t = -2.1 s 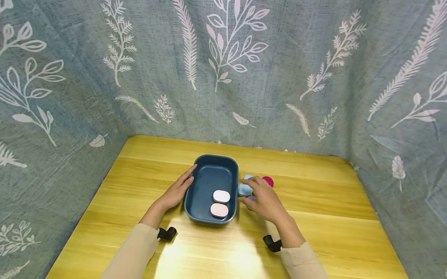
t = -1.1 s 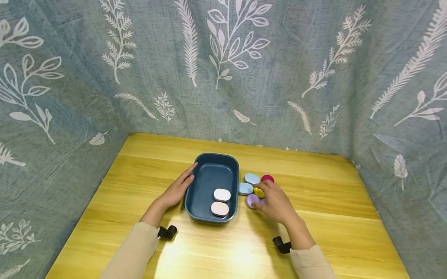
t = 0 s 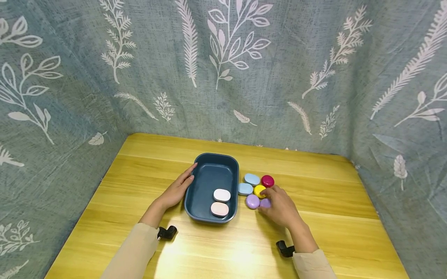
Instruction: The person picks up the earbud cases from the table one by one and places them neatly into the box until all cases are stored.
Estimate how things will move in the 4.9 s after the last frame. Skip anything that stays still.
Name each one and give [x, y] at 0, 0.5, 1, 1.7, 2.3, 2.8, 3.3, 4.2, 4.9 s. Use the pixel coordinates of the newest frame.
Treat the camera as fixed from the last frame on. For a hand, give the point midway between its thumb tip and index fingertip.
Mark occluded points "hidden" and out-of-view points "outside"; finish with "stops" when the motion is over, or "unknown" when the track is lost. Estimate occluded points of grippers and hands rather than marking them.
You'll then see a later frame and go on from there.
round purple earbud case: [266, 204] [266, 204] [267, 205] [267, 206] [268, 205] [267, 202] [264, 199] [257, 191] [250, 188]
right hand: [263, 199] [265, 202] [266, 204] [267, 204] [268, 203] [267, 199] [263, 196] [258, 188] [251, 185]

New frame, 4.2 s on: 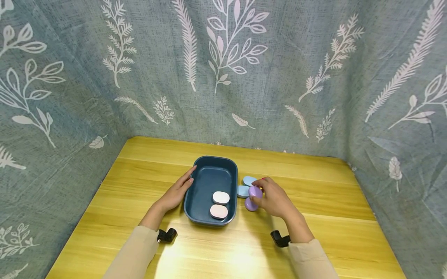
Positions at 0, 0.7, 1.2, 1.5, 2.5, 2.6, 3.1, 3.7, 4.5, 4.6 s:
round purple earbud case: [256, 192] [249, 189] [245, 188] [242, 186] [233, 181] [232, 181] [229, 181] [225, 181] stops
right hand: [256, 189] [249, 187] [245, 187] [242, 185] [234, 180] [233, 180] [230, 179] [227, 179] stops

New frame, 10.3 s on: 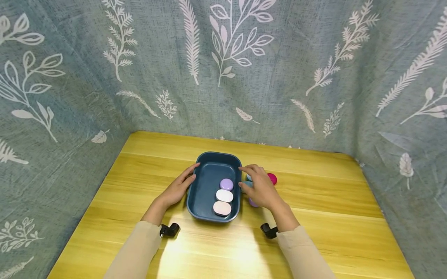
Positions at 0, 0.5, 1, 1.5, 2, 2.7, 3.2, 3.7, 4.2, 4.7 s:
right hand: [243, 175] [250, 178] [253, 184] [257, 190] [257, 194] stops

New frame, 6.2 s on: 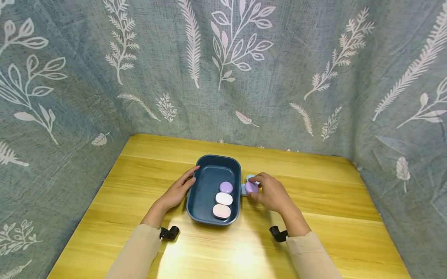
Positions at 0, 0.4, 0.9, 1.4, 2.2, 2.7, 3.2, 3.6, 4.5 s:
round purple earbud case: [252, 188] [251, 185] [248, 181] [244, 178] [238, 176] [235, 173] [233, 173] [230, 174] [228, 174]
right hand: [253, 186] [252, 183] [249, 178] [245, 177] [239, 174] [237, 172] [234, 171] [232, 172] [231, 173]

